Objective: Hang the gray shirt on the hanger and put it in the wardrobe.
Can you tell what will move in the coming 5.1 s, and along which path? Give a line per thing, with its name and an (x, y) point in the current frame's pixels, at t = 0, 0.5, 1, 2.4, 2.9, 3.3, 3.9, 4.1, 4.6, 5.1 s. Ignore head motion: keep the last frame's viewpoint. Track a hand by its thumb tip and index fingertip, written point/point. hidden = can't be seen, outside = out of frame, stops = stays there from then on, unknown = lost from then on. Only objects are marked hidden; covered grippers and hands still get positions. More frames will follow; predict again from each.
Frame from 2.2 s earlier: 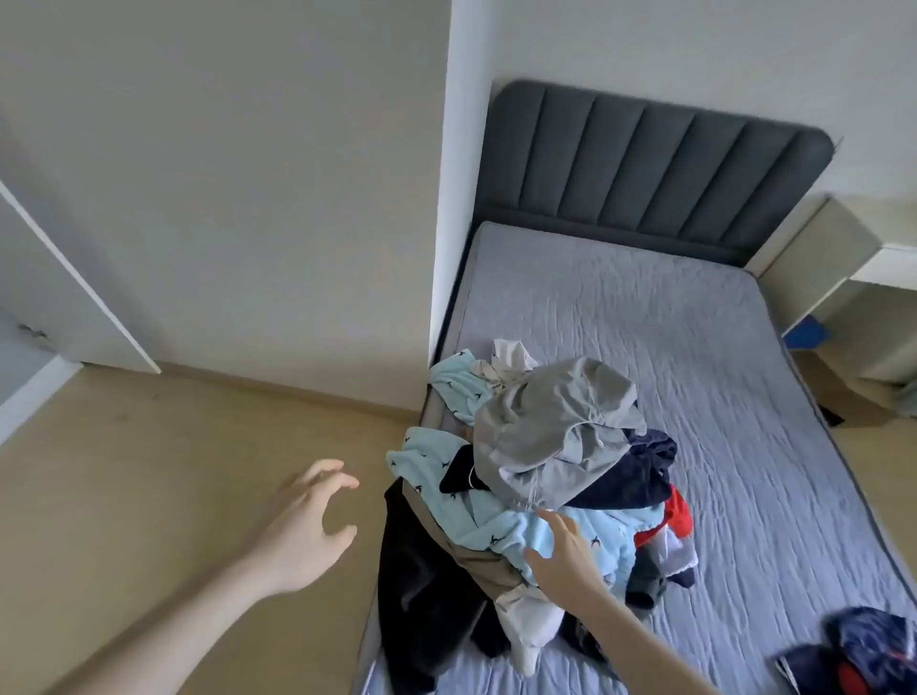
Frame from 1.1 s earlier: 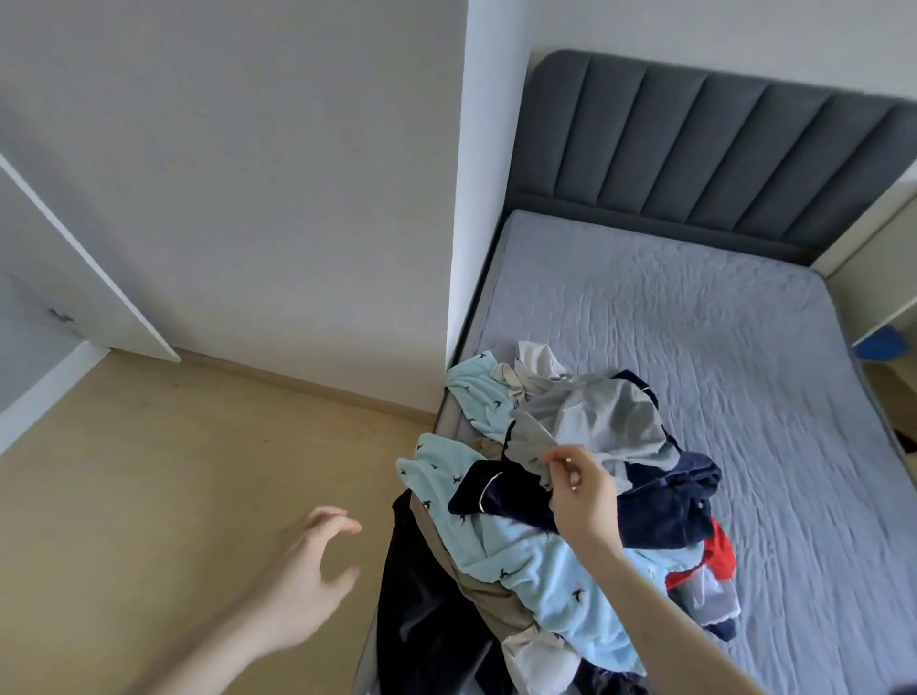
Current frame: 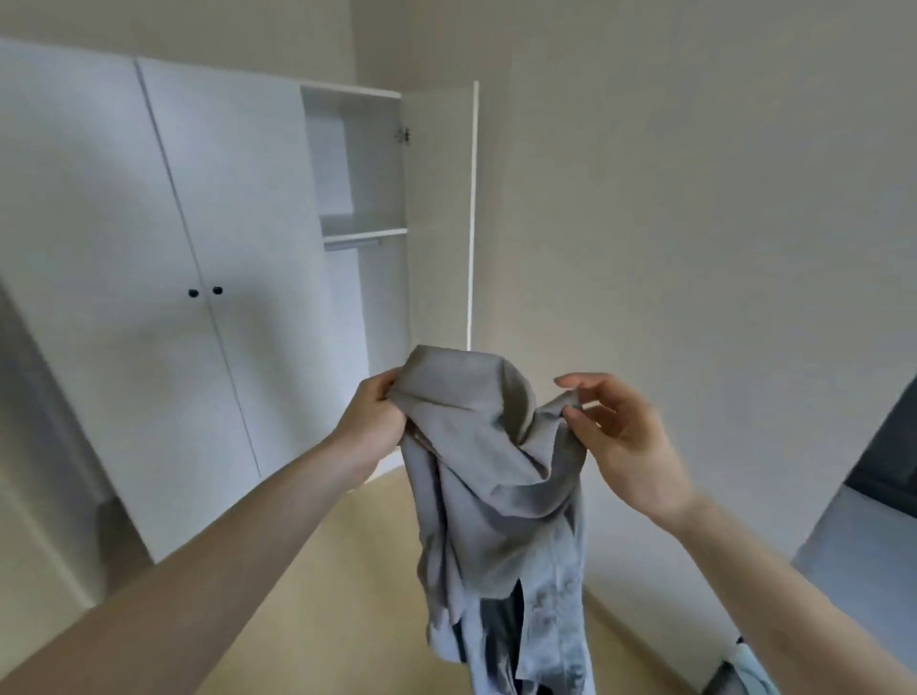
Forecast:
gray button-up shirt: (499, 516) (292, 443) (304, 358) (260, 313) (260, 330) (255, 345) (220, 352) (201, 359) (191, 362) (148, 315)
white wardrobe door with black knob: (107, 301) (107, 301) (107, 301) (74, 235) (80, 255) (18, 305) outside stops
left hand: (412, 396)/(441, 396) (256, 360)/(289, 351) (238, 346)/(238, 332) (193, 303)/(198, 296) (160, 343)/(159, 332) (60, 387)/(39, 377) (85, 376)/(73, 360) (153, 367)/(153, 351) (132, 341)/(144, 346) (128, 273)/(143, 276)
right hand: (569, 411)/(560, 386) (351, 386)/(322, 379) (319, 300)/(305, 297) (278, 275)/(274, 278) (265, 290)/(261, 294) (252, 299)/(249, 304) (219, 307)/(216, 311) (202, 315)/(196, 319) (225, 328)/(214, 331) (217, 291)/(212, 273)

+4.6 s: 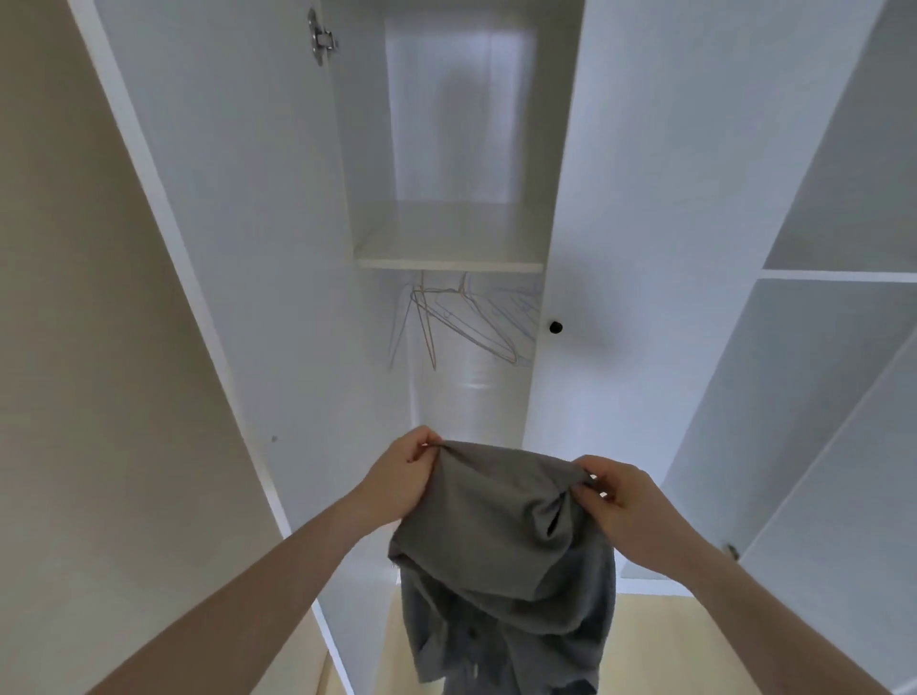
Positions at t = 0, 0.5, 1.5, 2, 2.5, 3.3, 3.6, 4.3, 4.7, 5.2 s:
gray button-up shirt: (504, 559) (457, 452) (483, 472) (523, 465) (548, 422) (557, 391) (560, 406) (558, 488) (648, 586) outside
white wire hanger: hidden hidden (631, 333) (631, 333) (631, 333) (643, 327) (655, 335) (652, 582) (727, 684) outside
white wardrobe door with black knob: (666, 287) (666, 287) (801, 351) (814, 375) stops
left hand: (431, 444)/(444, 460) (461, 322)/(480, 334) (508, 344)/(520, 357) (540, 341)/(552, 353) (543, 341)/(552, 350) (542, 333)/(554, 337) (543, 343)/(551, 352) (607, 391)/(620, 406) (765, 414)/(805, 445) outside
right hand: (579, 483)/(560, 492) (562, 344)/(564, 309) (780, 460)/(800, 469) (668, 452)/(681, 418) (647, 367)/(656, 360) (658, 348)/(647, 345) (668, 380)/(657, 377) (612, 676)/(651, 670) outside outside

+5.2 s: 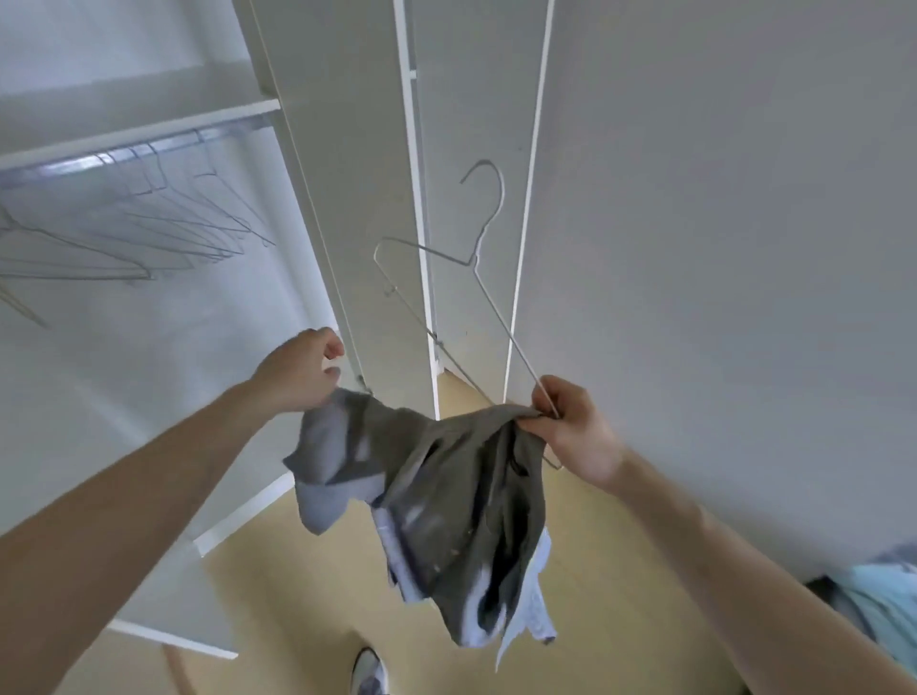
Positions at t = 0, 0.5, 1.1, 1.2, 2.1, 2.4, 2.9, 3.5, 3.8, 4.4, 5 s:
gray button-up shirt: (451, 502) (641, 618) (639, 602) (634, 591) (516, 563) (476, 541) (395, 480) (510, 471) (578, 498) (532, 511) (439, 441)
white wire hanger: (466, 315) (588, 352) (663, 359) (655, 381) (660, 413) (672, 418) (683, 453) (616, 375) (674, 376) (675, 399) (677, 297)
left hand: (338, 368)/(342, 360) (571, 498)/(572, 496) (572, 472)/(574, 484) (554, 433)/(545, 456) (483, 397)/(478, 404) (425, 363)/(413, 370) (393, 299)/(378, 308) (510, 219)/(473, 227) (495, 445)/(457, 419) (542, 285)/(480, 276) (533, 143)/(443, 157)
right hand: (525, 422)/(549, 415) (604, 438)/(643, 436) (698, 479)/(747, 472) (712, 491)/(749, 482) (775, 428)/(787, 478) (847, 435)/(826, 492) (860, 466)/(898, 537) (735, 430)/(793, 504) (788, 440)/(813, 517) (792, 433)/(811, 512) (529, 460)/(528, 463)

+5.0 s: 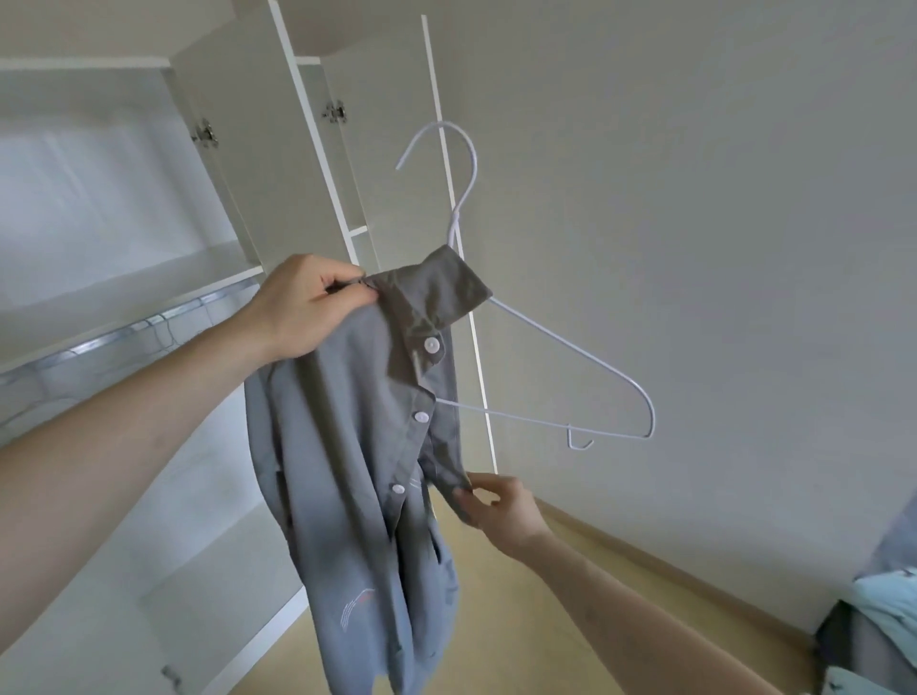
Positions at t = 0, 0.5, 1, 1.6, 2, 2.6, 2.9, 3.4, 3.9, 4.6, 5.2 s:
gray button-up shirt: (365, 473) (406, 464) (432, 441) (403, 453) (358, 473) (265, 464) (268, 450) (288, 399) (307, 390) (286, 381) (273, 368)
white wire hanger: (480, 351) (394, 380) (374, 282) (317, 280) (269, 340) (205, 344) (246, 323) (266, 308) (267, 309) (253, 299) hidden
left hand: (375, 289)/(329, 304) (281, 337)/(246, 358) (293, 297)/(268, 323) (330, 335)/(334, 365) (301, 365)/(302, 371) (215, 366)/(193, 387) (236, 374)/(233, 357) (225, 369)/(220, 362) (248, 356)/(244, 353) (254, 357)/(260, 355) (236, 365)/(242, 357)
right hand: (452, 491)/(453, 493) (548, 213)/(555, 243) (468, 298)/(477, 295) (474, 363)/(474, 393) (419, 395)/(432, 420) (315, 390)/(323, 416) (328, 378)/(327, 400) (319, 364)/(318, 377) (311, 356)/(308, 366) (294, 342)/(289, 349) (276, 323)/(275, 330)

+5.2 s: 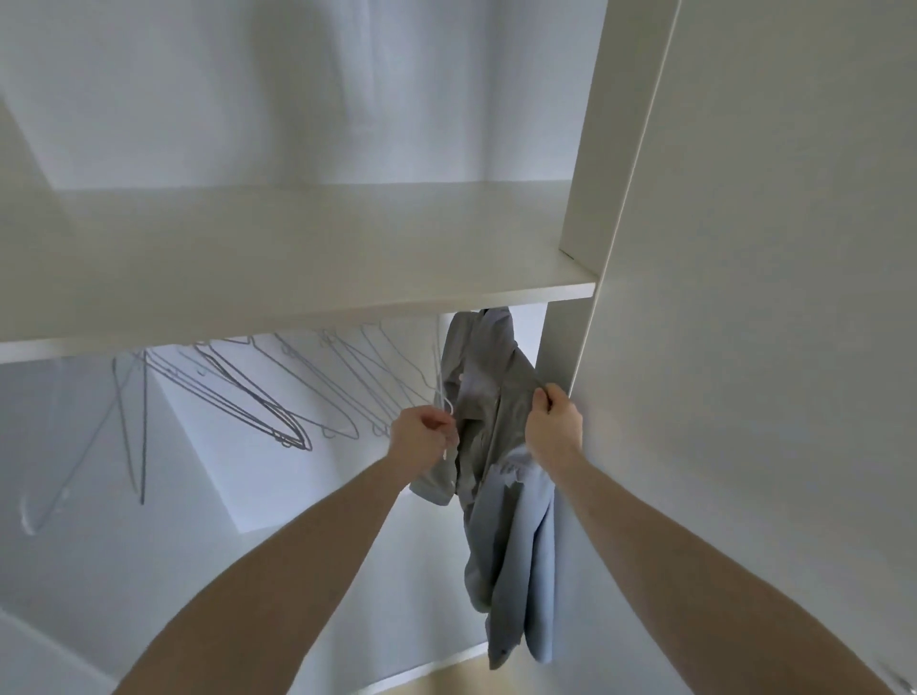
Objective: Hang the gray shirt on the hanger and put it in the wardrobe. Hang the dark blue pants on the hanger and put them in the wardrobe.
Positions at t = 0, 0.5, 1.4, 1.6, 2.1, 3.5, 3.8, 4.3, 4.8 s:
gray button-up shirt: (499, 473) (485, 470) (463, 470) stops
white wire hanger: (438, 380) (413, 381) (456, 372) (455, 375) (456, 397) outside hidden hidden hidden
left hand: (443, 433)/(458, 427) (426, 422)/(432, 416) (462, 422)/(459, 406) (463, 440)/(462, 425) (461, 477)/(465, 462) outside unknown
right hand: (546, 396)/(542, 414) (516, 372)/(510, 382) (509, 411)/(502, 400) (511, 416)/(504, 405) (460, 402)/(457, 414) outside unknown

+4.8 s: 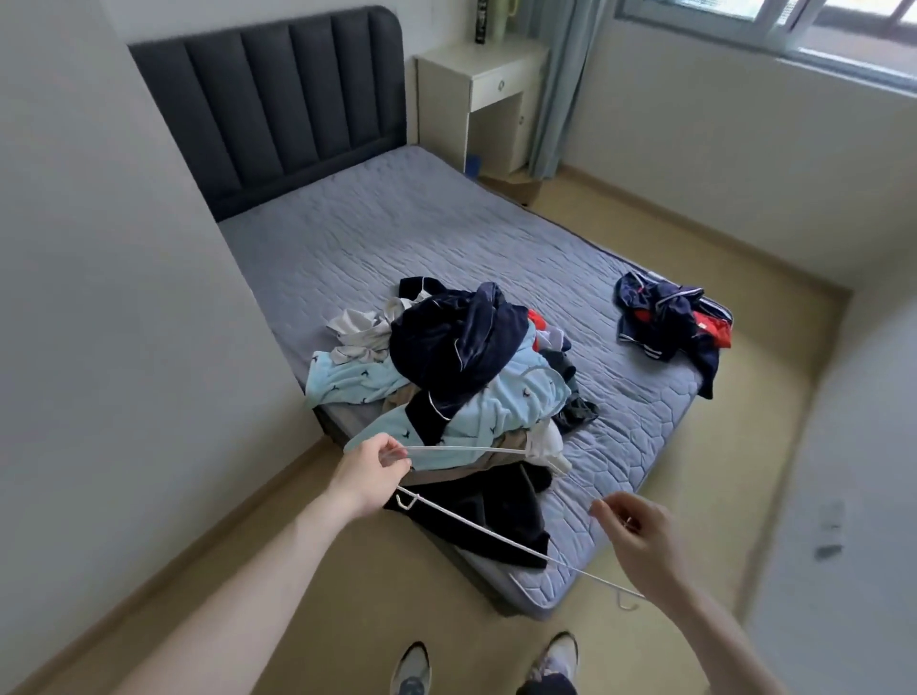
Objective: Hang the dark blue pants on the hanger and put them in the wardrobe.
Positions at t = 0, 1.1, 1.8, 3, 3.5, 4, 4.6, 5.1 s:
dark blue velvet pants: (456, 344) (456, 344) (465, 334) (470, 463) (470, 591) outside outside outside
white wire hanger: (516, 502) (518, 320) (515, 336) (536, 357) (490, 399) outside outside outside
left hand: (409, 460)/(406, 457) (443, 370)/(442, 366) (447, 340)/(437, 344) (428, 282)/(452, 291) outside outside outside outside
right hand: (594, 506)/(597, 525) (544, 341)/(543, 350) (533, 363)/(529, 371) (585, 460)/(549, 405) (512, 474)/(495, 475) outside outside outside

